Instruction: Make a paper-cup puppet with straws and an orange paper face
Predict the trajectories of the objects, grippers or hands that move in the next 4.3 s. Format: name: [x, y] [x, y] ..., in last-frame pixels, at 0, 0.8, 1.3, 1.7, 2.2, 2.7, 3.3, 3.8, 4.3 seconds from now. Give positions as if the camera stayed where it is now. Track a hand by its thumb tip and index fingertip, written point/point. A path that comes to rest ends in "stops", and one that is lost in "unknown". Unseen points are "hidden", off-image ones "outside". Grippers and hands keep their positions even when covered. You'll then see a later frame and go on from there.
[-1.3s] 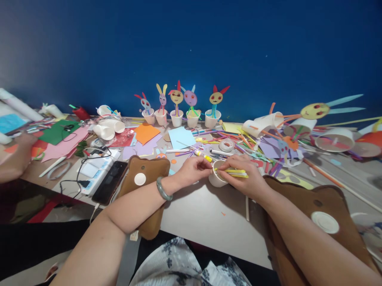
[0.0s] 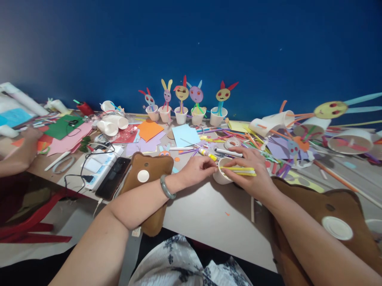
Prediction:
white paper cup: [224, 172] [223, 173] [224, 169] [224, 165] [224, 163] [222, 170] [223, 172] [220, 176] [221, 181]
bundle of yellow and lilac straws: [239, 170] [243, 169] [241, 168] [239, 163] [232, 157] [227, 157] [225, 159] [226, 161] [223, 163]
left hand: [219, 170]/[216, 170] [219, 167]/[217, 168] [221, 167]/[218, 165] [220, 165]/[215, 165] [216, 162]/[213, 156] [223, 176]/[223, 164] [217, 176]/[221, 166] [216, 174]/[222, 166] [211, 171]/[218, 169]

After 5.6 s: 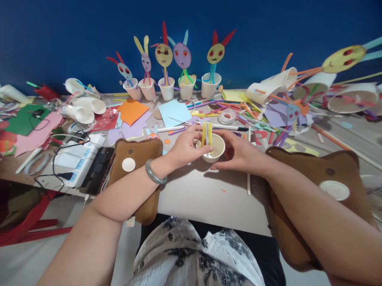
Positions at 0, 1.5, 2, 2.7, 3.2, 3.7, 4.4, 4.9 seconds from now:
white paper cup: [212, 149] [211, 149] [212, 149] [213, 148] [208, 152] [209, 147] [207, 146] [204, 145]
bundle of yellow and lilac straws: [207, 136] [197, 130] [200, 131] [199, 128] [192, 136] [195, 133] stops
left hand: [216, 147]/[211, 143] [218, 137]/[210, 130] [220, 139]/[213, 137] [219, 142]/[209, 141] [218, 138]/[207, 144] [218, 140]/[211, 144] [218, 138]/[213, 138] [219, 135]/[212, 140]
right hand: [209, 164]/[206, 136] [206, 160]/[205, 137] [206, 159]/[203, 134] [205, 160]/[201, 133] [205, 162]/[199, 139] [205, 159]/[201, 134] [206, 156]/[204, 134] [214, 142]/[212, 141]

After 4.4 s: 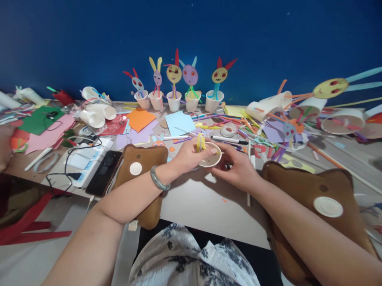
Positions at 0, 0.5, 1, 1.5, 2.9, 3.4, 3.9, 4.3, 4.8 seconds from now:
white paper cup: [211, 156] [208, 155] [216, 148] [216, 152] [216, 158] [225, 169] [226, 172] [228, 157] [226, 164]
bundle of yellow and lilac straws: [201, 143] [198, 142] [224, 127] [224, 134] [226, 139] [243, 156] [243, 159] [247, 153] [241, 155]
left hand: [221, 149]/[216, 149] [222, 147]/[215, 151] [225, 170]/[213, 128] [222, 173]/[221, 144] [217, 174]/[225, 152] [230, 188]/[229, 166] [233, 190]/[227, 171] [229, 169]/[214, 150] [222, 162]/[215, 158]
right hand: [209, 166]/[207, 145] [217, 153]/[215, 151] [230, 150]/[228, 150] [234, 154]/[231, 157] [236, 157]/[232, 151] [233, 156]/[231, 157] [229, 162]/[228, 163] [227, 153]/[229, 153] [223, 155]/[223, 156]

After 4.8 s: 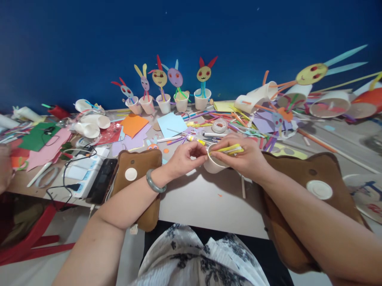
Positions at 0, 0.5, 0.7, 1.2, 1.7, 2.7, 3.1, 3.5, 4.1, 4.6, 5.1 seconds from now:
bundle of yellow and lilac straws: [228, 149] [225, 155] [225, 155] [221, 156] [220, 156] [226, 155] [226, 155] [228, 154] [231, 156] [230, 155] [227, 159]
left hand: [212, 158]/[205, 155] [210, 160]/[205, 157] [209, 162]/[205, 160] [202, 163]/[200, 163] [202, 165]/[200, 162] [216, 172]/[213, 152] [214, 171]/[213, 152] [215, 170]/[212, 153] [213, 170]/[210, 152] stops
right hand: [212, 151]/[212, 153] [213, 154]/[211, 153] [218, 158]/[212, 152] [218, 156]/[212, 153] stops

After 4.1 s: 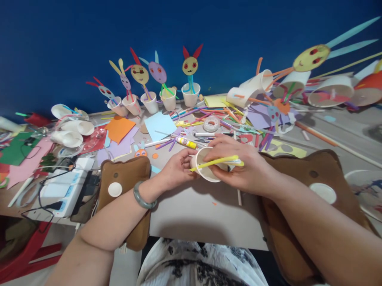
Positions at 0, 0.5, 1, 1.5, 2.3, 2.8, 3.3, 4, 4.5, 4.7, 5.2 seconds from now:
white paper cup: [207, 164] [207, 165] [206, 165] [206, 164] [209, 163] [211, 155] [214, 143] [213, 144] [213, 144] [212, 143] [204, 150]
bundle of yellow and lilac straws: [221, 161] [221, 161] [218, 165] [217, 163] [221, 155] [238, 145] [245, 133] [242, 137] [241, 137] [241, 137] [230, 151]
left hand: [203, 178]/[200, 156] [204, 179]/[200, 155] [205, 177]/[199, 154] [203, 177]/[199, 154] [207, 182]/[204, 157] [204, 172]/[201, 150] [199, 164]/[190, 150] [197, 161]/[198, 147] [198, 161]/[201, 148] [197, 160]/[199, 148] [192, 149]/[197, 153]
right hand: [211, 161]/[204, 165] [209, 160]/[202, 166] [208, 162]/[201, 165] [207, 162]/[202, 164] [207, 159]/[209, 165] [216, 154]/[219, 155] [211, 145]/[215, 125] [206, 146]/[210, 126] [206, 147]/[211, 122] [205, 145]/[210, 122] [208, 149]/[209, 149]

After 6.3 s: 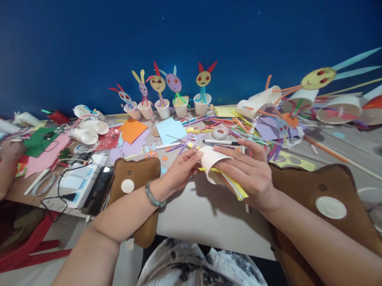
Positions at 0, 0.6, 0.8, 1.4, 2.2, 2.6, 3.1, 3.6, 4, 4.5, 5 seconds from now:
white paper cup: [213, 163] [215, 165] [216, 165] [217, 165] [219, 165] [220, 161] [219, 159] [220, 156] [221, 157] [207, 181] [208, 183]
bundle of yellow and lilac straws: [232, 184] [237, 180] [240, 178] [243, 175] [246, 167] [248, 162] [251, 154] [249, 142] [236, 146] [208, 163] [204, 166]
left hand: [206, 151]/[209, 155] [209, 153]/[214, 159] [210, 155]/[215, 158] [212, 160]/[218, 159] [212, 162]/[218, 160] [206, 162]/[211, 158] [213, 163]/[207, 162] [215, 164]/[213, 160] [215, 165]/[213, 164] [214, 168]/[211, 165] [209, 163]/[203, 159]
right hand: [216, 166]/[211, 172] [217, 165]/[217, 170] [217, 165]/[221, 171] [219, 165]/[222, 168] [222, 162]/[223, 167] [223, 159]/[227, 164] [222, 157]/[225, 155] [235, 146]/[235, 143] [229, 147]/[229, 150] [206, 168]/[208, 171] [206, 165]/[208, 170]

